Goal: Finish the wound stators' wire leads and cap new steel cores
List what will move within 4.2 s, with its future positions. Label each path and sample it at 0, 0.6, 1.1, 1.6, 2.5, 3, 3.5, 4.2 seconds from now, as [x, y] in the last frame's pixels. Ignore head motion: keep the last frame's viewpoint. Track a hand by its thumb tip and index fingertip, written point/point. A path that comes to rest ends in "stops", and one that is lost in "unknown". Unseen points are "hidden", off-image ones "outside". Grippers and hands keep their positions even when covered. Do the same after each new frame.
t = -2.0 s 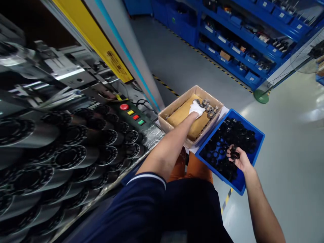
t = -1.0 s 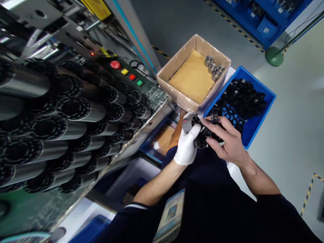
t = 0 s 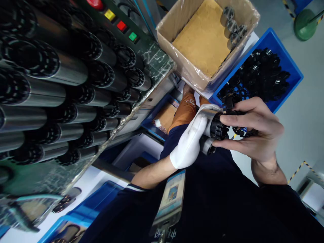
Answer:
pair of steel stator cores: [210, 133] [210, 134] [194, 123] [192, 115] [192, 123] [192, 126] [196, 130] [203, 135]
handful of black plastic end caps: [235, 122] [233, 126] [238, 122] [233, 135] [228, 132] [221, 133] [208, 134] [212, 130]
left hand: [204, 114]/[220, 111] [206, 118]/[216, 117] [203, 120]/[201, 107] [156, 83]/[195, 91] unknown
right hand: [210, 145]/[219, 117] [207, 146]/[220, 116] [221, 133]/[234, 108] [217, 139]/[223, 117] [207, 134]/[212, 111] [195, 142]/[201, 125] [202, 146]/[197, 124] [206, 143]/[212, 123]

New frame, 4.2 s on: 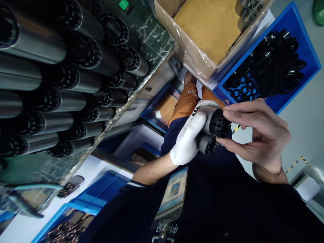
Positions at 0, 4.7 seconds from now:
left hand: [201, 109]/[219, 107] [130, 129]/[102, 88]
right hand: [213, 139]/[223, 116] [233, 98]/[237, 94]

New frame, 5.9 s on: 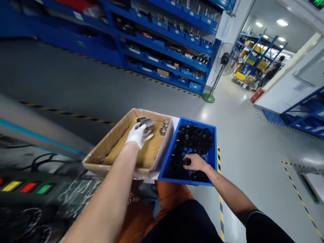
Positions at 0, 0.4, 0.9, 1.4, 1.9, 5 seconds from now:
pair of steel stator cores: [146, 124] [139, 158] outside outside outside outside
handful of black plastic end caps: [187, 162] [190, 158] outside outside outside outside
right hand: [182, 164]/[183, 159] [182, 161]/[183, 155] outside outside outside outside

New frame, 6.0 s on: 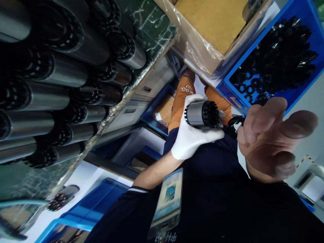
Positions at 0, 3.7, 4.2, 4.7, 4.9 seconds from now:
pair of steel stator cores: [202, 116] outside outside hidden hidden
left hand: [229, 135]/[209, 105] outside outside unknown

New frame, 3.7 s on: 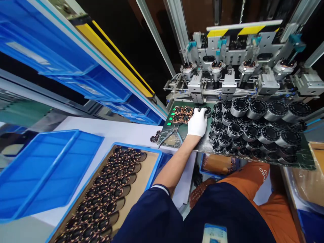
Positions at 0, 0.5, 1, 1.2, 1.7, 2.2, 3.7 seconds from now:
pair of steel stator cores: outside outside outside outside outside outside [302, 222]
left hand: [205, 117]/[206, 110] [207, 113]/[208, 108] [215, 136]/[216, 129] [274, 183]/[284, 182] outside outside [301, 205]/[311, 210]

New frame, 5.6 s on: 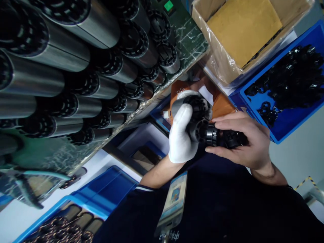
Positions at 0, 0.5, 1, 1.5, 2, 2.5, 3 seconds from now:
pair of steel stator cores: hidden hidden [198, 118] [192, 127] [205, 129] [204, 130] [207, 134]
handful of black plastic end caps: [226, 138] [226, 140] [223, 138] [220, 138] [228, 129] [231, 147] [226, 133]
right hand: [205, 148]/[212, 131] [207, 144]/[208, 124] [200, 140]/[205, 121] [201, 156]/[202, 128] [212, 133]/[221, 126] [215, 144]/[210, 129] [215, 142]/[220, 118]

